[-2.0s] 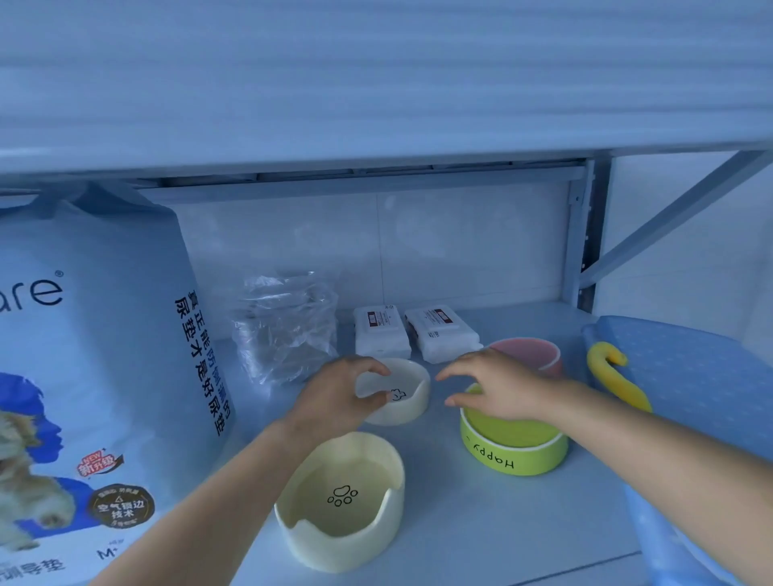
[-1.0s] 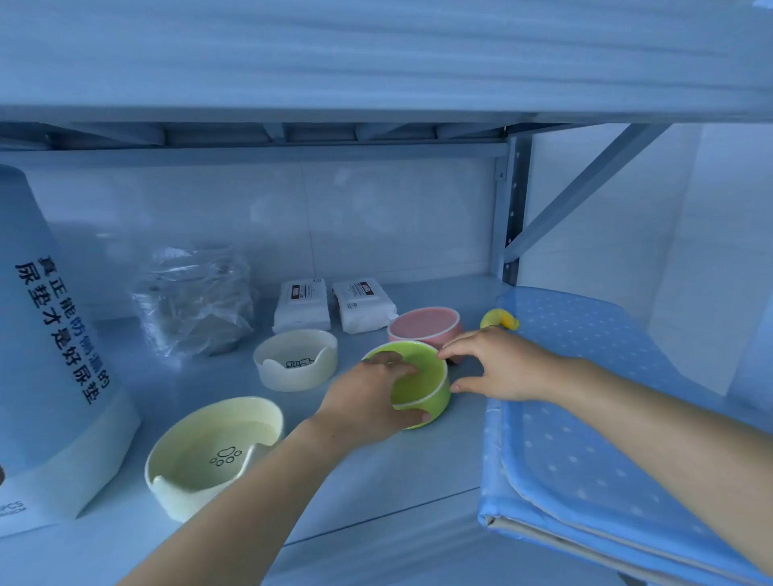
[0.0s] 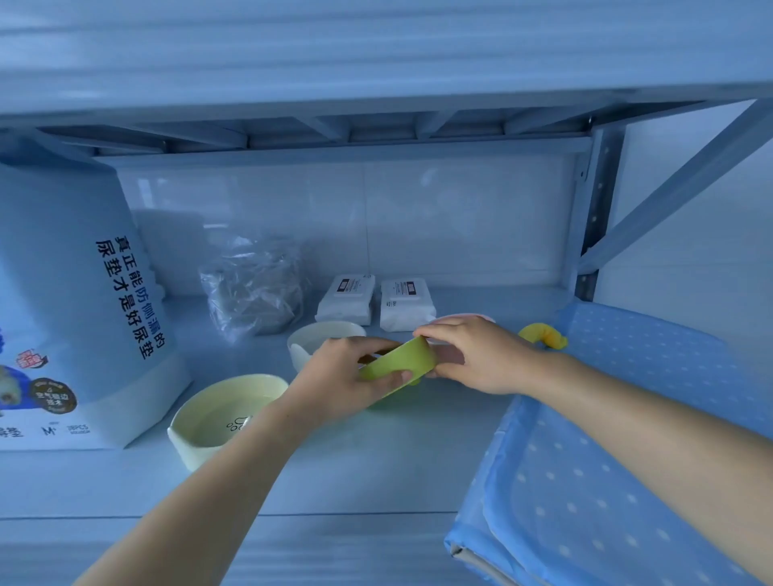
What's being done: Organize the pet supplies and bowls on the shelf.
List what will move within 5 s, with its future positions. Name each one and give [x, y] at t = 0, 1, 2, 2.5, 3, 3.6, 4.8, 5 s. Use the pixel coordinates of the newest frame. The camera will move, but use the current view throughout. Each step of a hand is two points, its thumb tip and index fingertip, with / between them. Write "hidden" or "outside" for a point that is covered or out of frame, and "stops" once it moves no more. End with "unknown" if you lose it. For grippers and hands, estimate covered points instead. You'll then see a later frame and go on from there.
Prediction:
lime green pet bowl: [396, 366] [370, 378] [378, 386] [385, 400] [384, 408] stops
pink pet bowl: [457, 332] [457, 332] [457, 332] [457, 332] [457, 332] [462, 344] [453, 330] [439, 326]
left hand: [408, 374]/[413, 354] [375, 320]/[388, 323] [380, 354]/[395, 319] [389, 392]/[397, 395] [384, 404]/[382, 428] [436, 348]/[439, 346] [437, 333]/[454, 309] [427, 318]/[445, 292]
right hand: [423, 373]/[424, 352] [399, 351]/[399, 326] [424, 371]/[421, 371] [421, 398]/[421, 393] [420, 415]/[416, 388] [490, 324]/[476, 316] [467, 346]/[463, 311] [449, 338]/[448, 291]

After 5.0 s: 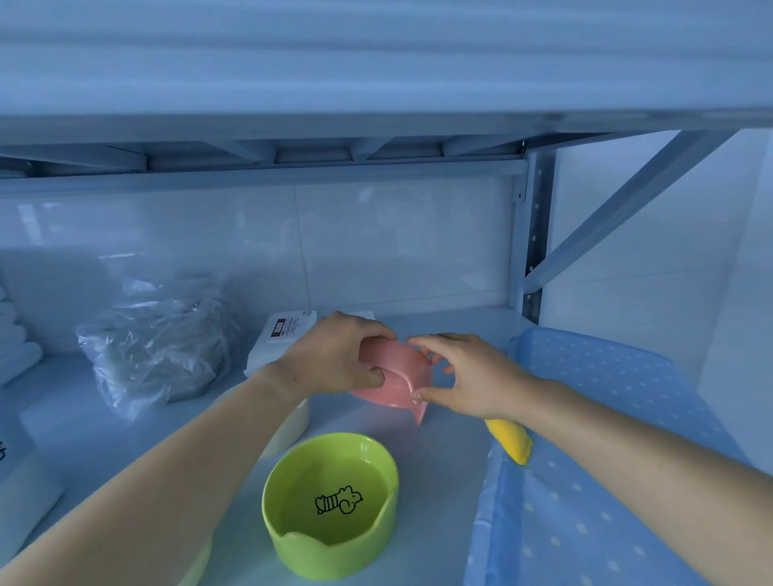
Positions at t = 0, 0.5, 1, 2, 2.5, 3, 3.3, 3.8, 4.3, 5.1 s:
pink pet bowl: [394, 376] [381, 377] [385, 371] [381, 403] [375, 405] stops
folded blue polka-dot mat with yellow handle: [610, 471] [610, 471] [610, 471] [610, 471] [610, 471] [610, 471] [610, 471] [620, 506] [601, 501] [681, 480]
left hand: [380, 373]/[398, 338] [360, 350]/[395, 330] [335, 353]/[370, 326] [360, 425]/[369, 404] [364, 408]/[366, 405] [453, 432]/[461, 393] [506, 472]/[527, 442] [562, 549]/[558, 484] [584, 574]/[572, 507] [727, 545]/[674, 478]
right hand: [409, 396]/[402, 337] [418, 379]/[390, 373] [414, 377]/[408, 375] [404, 414]/[400, 403] [396, 407]/[396, 391] [467, 380]/[458, 365] [544, 455]/[532, 417] [592, 523]/[585, 464] [581, 527]/[568, 469] [708, 496]/[673, 458]

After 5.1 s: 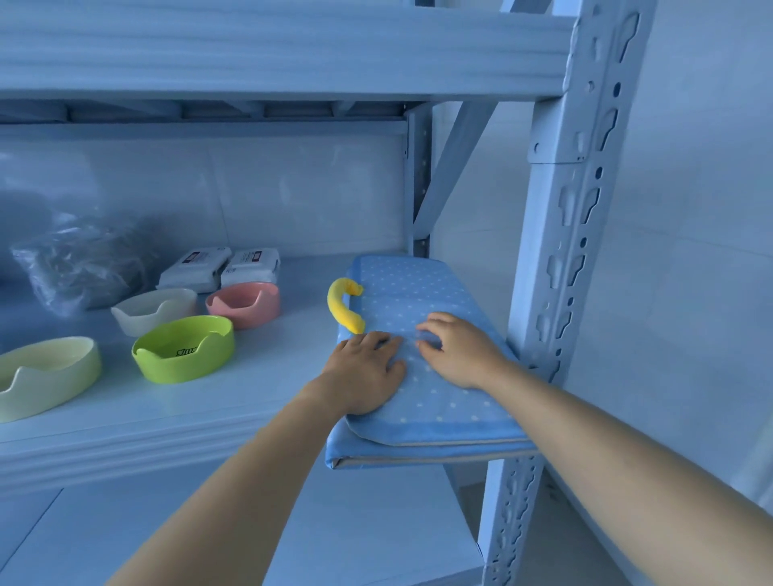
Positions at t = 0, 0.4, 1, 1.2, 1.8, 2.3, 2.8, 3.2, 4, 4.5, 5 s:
folded blue polka-dot mat with yellow handle: [419, 338] [412, 338] [419, 335] [419, 335] [404, 332] [398, 324] [405, 325] [404, 329] [403, 326] [418, 305] [418, 305]
left hand: [402, 357]/[400, 331] [401, 357]/[396, 331] [409, 379]/[421, 362] [434, 405]/[435, 381] [392, 441]/[424, 369] [387, 428]/[416, 367] [416, 379]/[414, 347] [419, 387]/[418, 350] [422, 382]/[418, 347] [388, 364]/[391, 352] [261, 378]/[265, 358]
right hand: [417, 340]/[415, 324] [412, 338]/[406, 325] [437, 375]/[425, 360] [445, 396]/[431, 378] [453, 428]/[416, 368] [446, 416]/[413, 364] [437, 371]/[430, 343] [443, 378]/[433, 346] [440, 374]/[432, 346] [413, 370]/[404, 355] [283, 379]/[278, 364]

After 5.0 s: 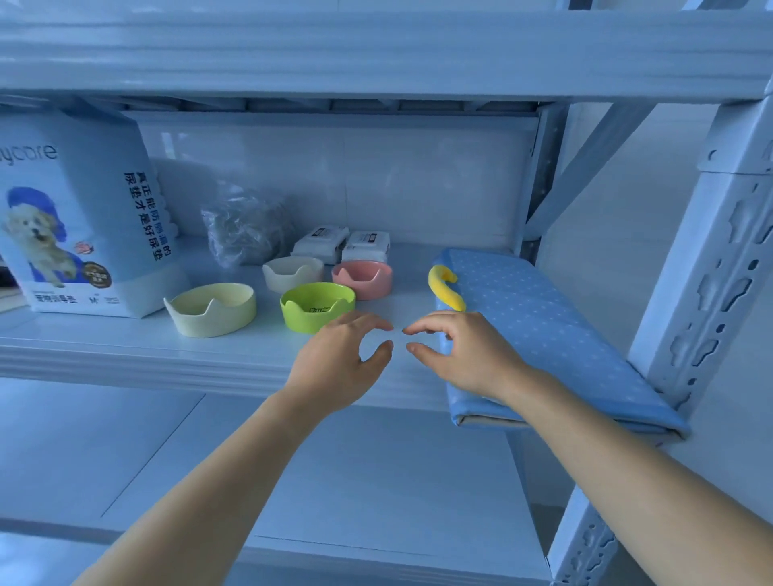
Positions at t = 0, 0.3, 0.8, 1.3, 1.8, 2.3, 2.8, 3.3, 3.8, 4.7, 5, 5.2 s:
white wet wipes pack: [366, 246] [366, 246] [366, 246] [366, 246] [366, 246] [366, 246] [366, 246] [366, 250] [369, 252] [395, 251] [395, 249] [391, 246]
left hand: [390, 341]/[393, 326] [284, 322]/[291, 306] [169, 304]/[184, 296] [201, 266]/[214, 261] [264, 237]/[271, 233] [292, 231]/[298, 222] [314, 230]/[319, 223] [336, 242]/[343, 235] [347, 256]/[357, 245] [370, 249]/[384, 248] [362, 248]/[385, 245] [359, 247]/[383, 240]
right hand: [407, 346]/[402, 333] [303, 329]/[300, 318] [206, 307]/[207, 300] [223, 268]/[226, 266] [283, 238]/[283, 233] [308, 238]/[313, 230] [336, 233]/[340, 228] [361, 249]/[364, 239] [369, 256]/[371, 246] [395, 253]/[400, 246] [410, 248]/[393, 243] [404, 251]/[394, 241]

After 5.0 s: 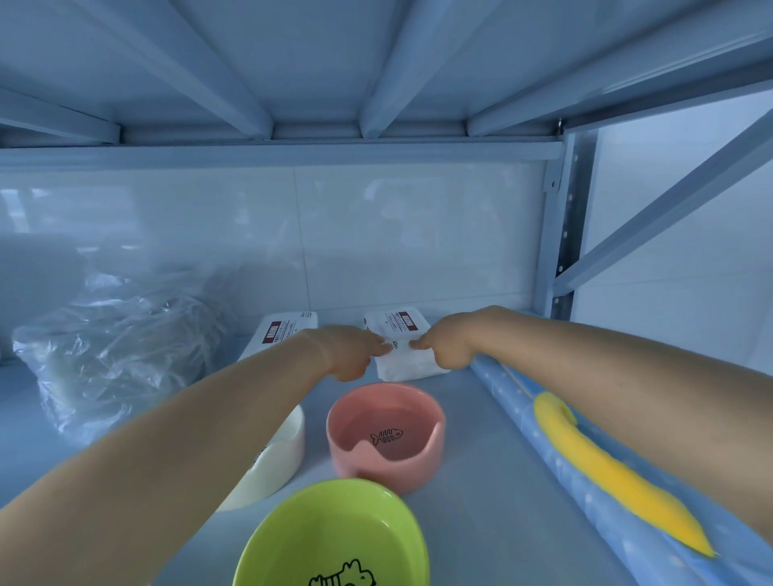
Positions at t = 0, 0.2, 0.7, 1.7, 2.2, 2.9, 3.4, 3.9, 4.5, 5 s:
white wet wipes pack: [405, 343] [398, 338] [396, 332] [395, 328] [382, 333] stops
white wet wipes pack: [279, 337] [279, 337] [279, 337] [279, 337] [279, 337] [280, 350] [284, 350] [295, 353] [297, 353] [298, 337]
left hand: [361, 356]/[393, 342] [355, 354]/[388, 334] [358, 359]/[380, 334] [359, 356]/[392, 343] [302, 361]/[321, 329] [268, 382]/[291, 344] [262, 380]/[289, 342] [276, 382]/[296, 336] [274, 393]/[303, 344] [276, 355]/[291, 319]
right hand: [447, 348]/[407, 338] [434, 352]/[406, 334] [425, 365]/[402, 338] [424, 367]/[409, 350] [380, 364]/[362, 328] [309, 372]/[301, 340] [313, 379]/[308, 337] [320, 387]/[319, 343] [313, 397]/[307, 334] [319, 355]/[310, 314]

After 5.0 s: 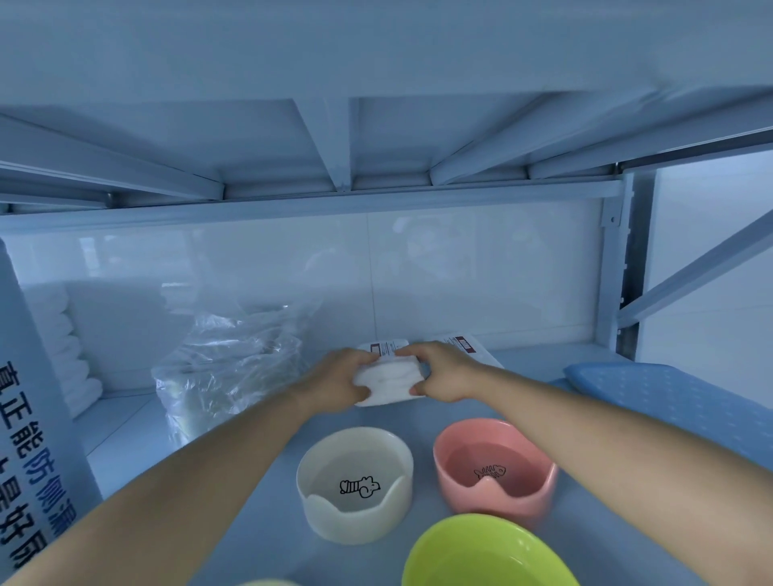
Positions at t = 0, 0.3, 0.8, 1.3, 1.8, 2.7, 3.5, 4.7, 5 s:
white wet wipes pack: [386, 372] [426, 333] [480, 343] [472, 341] [474, 334] [470, 332] stops
clear plastic bag of supplies: [232, 376] [232, 376] [232, 376] [232, 376] [232, 376] [232, 376] [232, 376] [252, 382] [287, 385]
left hand: [368, 390]/[377, 354] [404, 360]/[417, 323] [461, 371]/[476, 336] [441, 389]/[461, 352] [439, 381]/[464, 344] [443, 391]/[463, 350] [411, 385]/[429, 362] [223, 419]/[231, 357] [270, 420]/[269, 355]
right hand: [409, 390]/[395, 350] [457, 359]/[435, 318] [511, 369]/[490, 331] [495, 371]/[466, 353] [506, 365]/[477, 341] [521, 379]/[482, 342] [456, 381]/[436, 351] [271, 396]/[259, 354] [318, 390]/[307, 351]

